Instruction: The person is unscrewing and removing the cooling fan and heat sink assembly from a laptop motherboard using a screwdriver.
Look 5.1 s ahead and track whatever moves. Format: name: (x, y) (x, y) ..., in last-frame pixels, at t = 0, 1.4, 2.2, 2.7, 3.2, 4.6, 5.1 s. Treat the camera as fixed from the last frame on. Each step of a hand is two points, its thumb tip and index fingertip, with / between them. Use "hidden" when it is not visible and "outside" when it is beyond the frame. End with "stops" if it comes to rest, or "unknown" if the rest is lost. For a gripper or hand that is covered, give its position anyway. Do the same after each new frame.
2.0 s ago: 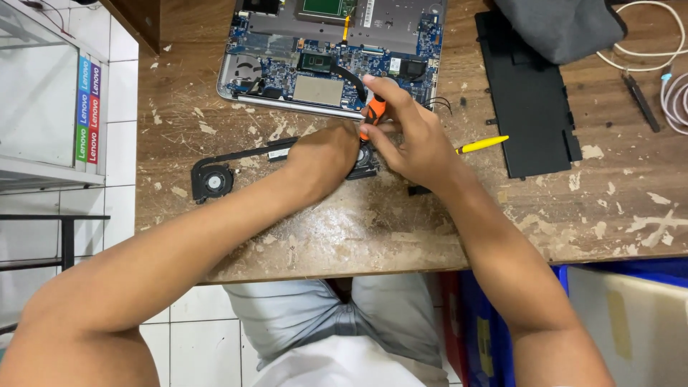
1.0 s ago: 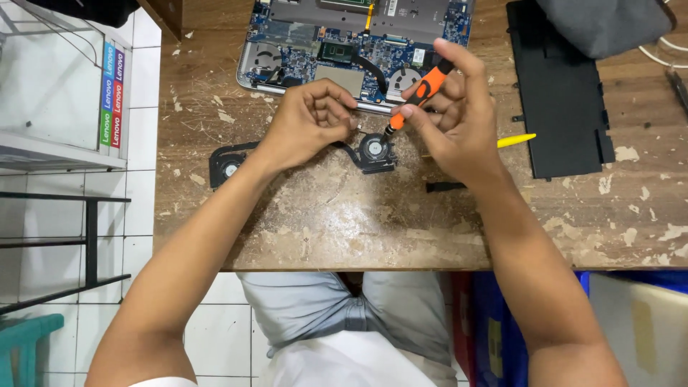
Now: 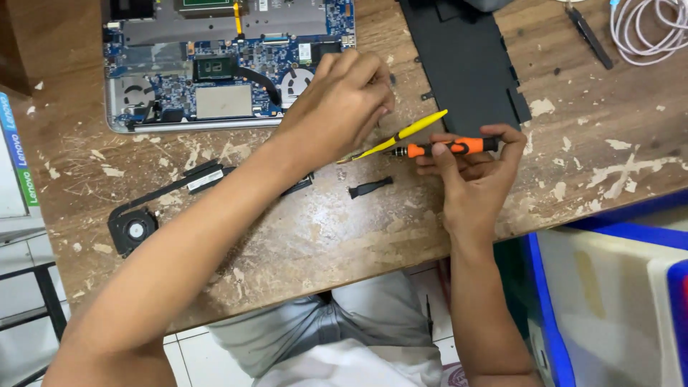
orange and black screwdriver: (446, 147) (386, 165) (253, 156) (262, 159) (233, 177) (227, 192) (228, 195)
left hand: (386, 111)/(382, 111) (266, 190)/(271, 180) (268, 201)/(259, 179) (267, 205)/(258, 186) (265, 202)/(258, 185) (273, 196)/(266, 181) (274, 198)/(267, 178)
right hand: (439, 141)/(480, 135) (377, 161)/(418, 145) (254, 173)/(244, 133) (262, 168)/(254, 130) (241, 191)/(212, 166) (242, 198)/(194, 192) (241, 198)/(198, 195)

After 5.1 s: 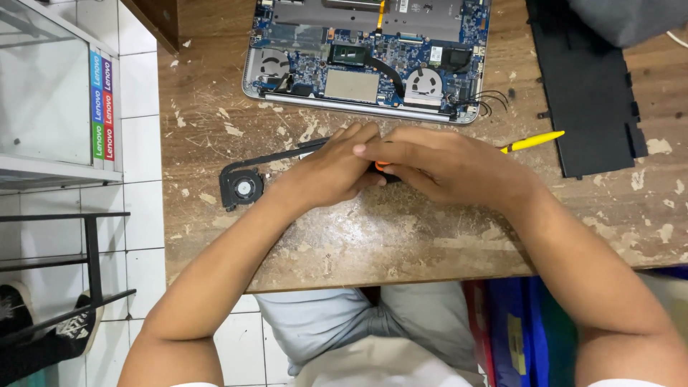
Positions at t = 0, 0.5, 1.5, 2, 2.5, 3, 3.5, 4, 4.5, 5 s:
orange and black screwdriver: (382, 163) (382, 168) (383, 162) (383, 161) (383, 163) (386, 160) (428, 137) (471, 117) (467, 117) (459, 120)
left hand: (381, 183)/(379, 163) (389, 181)/(391, 160) (387, 187)/(389, 155) (387, 186)/(389, 156) (384, 188)/(385, 158) (385, 190)/(385, 160) (379, 177)/(380, 173) (383, 165)/(377, 161) (373, 162)/(375, 162) (379, 165)/(372, 158)
right hand: (388, 169)/(360, 157) (373, 180)/(345, 158) (381, 172)/(349, 149) (382, 172)/(349, 148) (387, 171)/(352, 147) (390, 174)/(360, 146) (415, 153)/(414, 104) (452, 132)/(478, 69) (448, 133)/(469, 74) (448, 137)/(452, 78)

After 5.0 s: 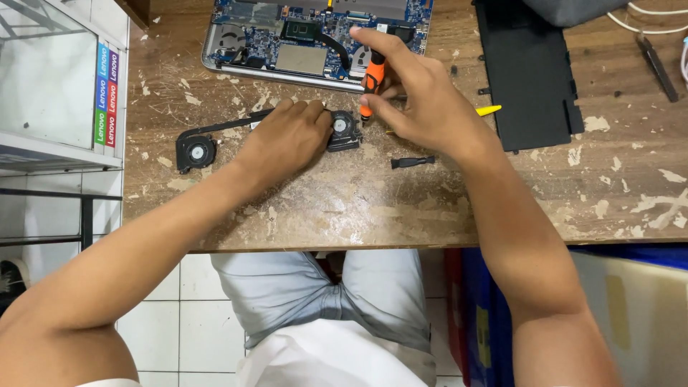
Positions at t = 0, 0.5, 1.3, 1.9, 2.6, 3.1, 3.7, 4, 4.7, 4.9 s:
orange and black screwdriver: (372, 78) (437, 33) (518, 12) (513, 42) (511, 44) (512, 42) (512, 55) stops
left hand: (322, 134)/(317, 128) (349, 122)/(350, 123) (424, 87)/(423, 115) (436, 90)/(449, 96) (438, 91)/(443, 93) (436, 88)/(429, 100) (425, 95)/(430, 103) (426, 91)/(435, 95) (429, 98)/(431, 113) (425, 94)/(429, 110)
right hand: (369, 99)/(353, 33) (412, 51)/(439, 5) (496, 26)/outside (495, 54)/(524, 20) (502, 55)/(525, 18) (496, 53)/(523, 20) (485, 62)/(532, 35) (483, 61)/(531, 32) (480, 62)/(532, 40) (482, 61)/(534, 38)

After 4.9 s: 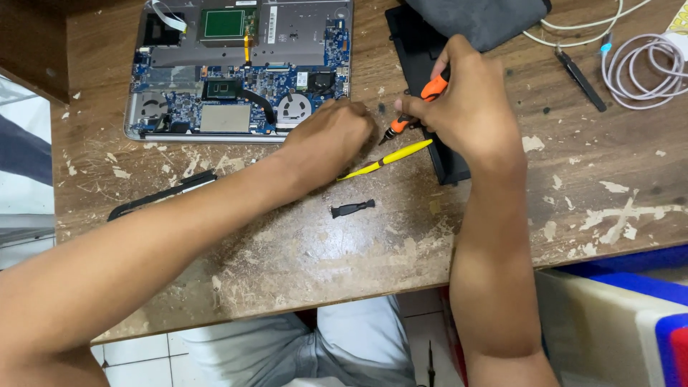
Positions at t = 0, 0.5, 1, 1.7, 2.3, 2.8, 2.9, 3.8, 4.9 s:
orange and black screwdriver: (424, 98) (423, 99) (423, 100) (422, 101) (421, 99) (421, 99) (421, 99) (273, 156) (265, 161)
left hand: (348, 143)/(352, 160) (358, 139)/(360, 157) (356, 141)/(360, 151) (367, 135)/(366, 149) (361, 125)/(360, 140) (361, 127)/(364, 133) (362, 131)/(362, 140) (279, 223)/(275, 168) (280, 210)/(274, 179)
right hand: (396, 105)/(440, 79) (394, 106)/(439, 79) (396, 106)/(438, 81) (395, 106)/(437, 83) (396, 107)/(436, 85) (394, 106)/(438, 84) (393, 107)/(437, 84) (269, 174)/(260, 124) (265, 174)/(253, 131)

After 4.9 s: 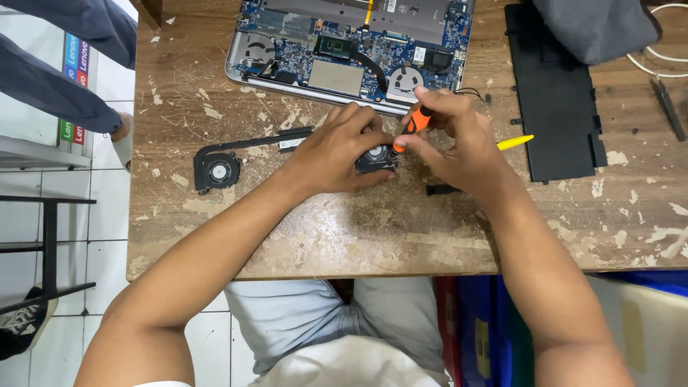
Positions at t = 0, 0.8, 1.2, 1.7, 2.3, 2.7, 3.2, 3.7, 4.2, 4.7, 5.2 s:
orange and black screwdriver: (414, 124) (409, 136) (408, 138) (401, 137) (404, 129) (405, 131) stops
left hand: (387, 176)/(389, 145) (387, 179)/(387, 158) (389, 179)/(388, 155) (388, 180)/(378, 157) (392, 179)/(382, 155) (394, 178)/(381, 153) (393, 179)/(380, 153) (393, 181)/(384, 151) (390, 179)/(382, 155) stops
right hand: (403, 137)/(418, 91) (401, 152)/(394, 119) (399, 153)/(394, 126) (399, 151)/(381, 119) (399, 147)/(383, 103) (402, 151)/(385, 112) (394, 159)/(388, 114) (388, 159)/(387, 112) (395, 156)/(393, 116) (394, 152)/(390, 111) (403, 150)/(391, 105)

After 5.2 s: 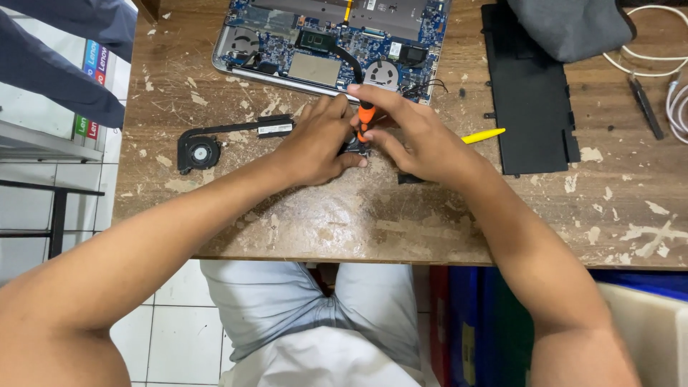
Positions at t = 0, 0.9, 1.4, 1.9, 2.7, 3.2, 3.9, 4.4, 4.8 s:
orange and black screwdriver: (365, 115) (369, 114) (373, 111) (372, 110) (388, 104) (436, 70) (500, 52) (507, 54) (514, 53)
left hand: (365, 166)/(352, 142) (363, 164)/(356, 140) (364, 165)/(359, 138) (367, 166)/(367, 120) (357, 144)/(359, 139) (379, 134)/(374, 133) (415, 126)/(422, 127) (434, 116)/(443, 118) (447, 114)/(450, 100)
right hand: (366, 133)/(349, 85) (373, 134)/(360, 86) (375, 130)/(366, 81) (374, 131)/(366, 85) (383, 126)/(385, 72) (420, 90)/(450, 27) (485, 55)/(527, 35) (491, 60)/(524, 55) (492, 63)/(533, 42)

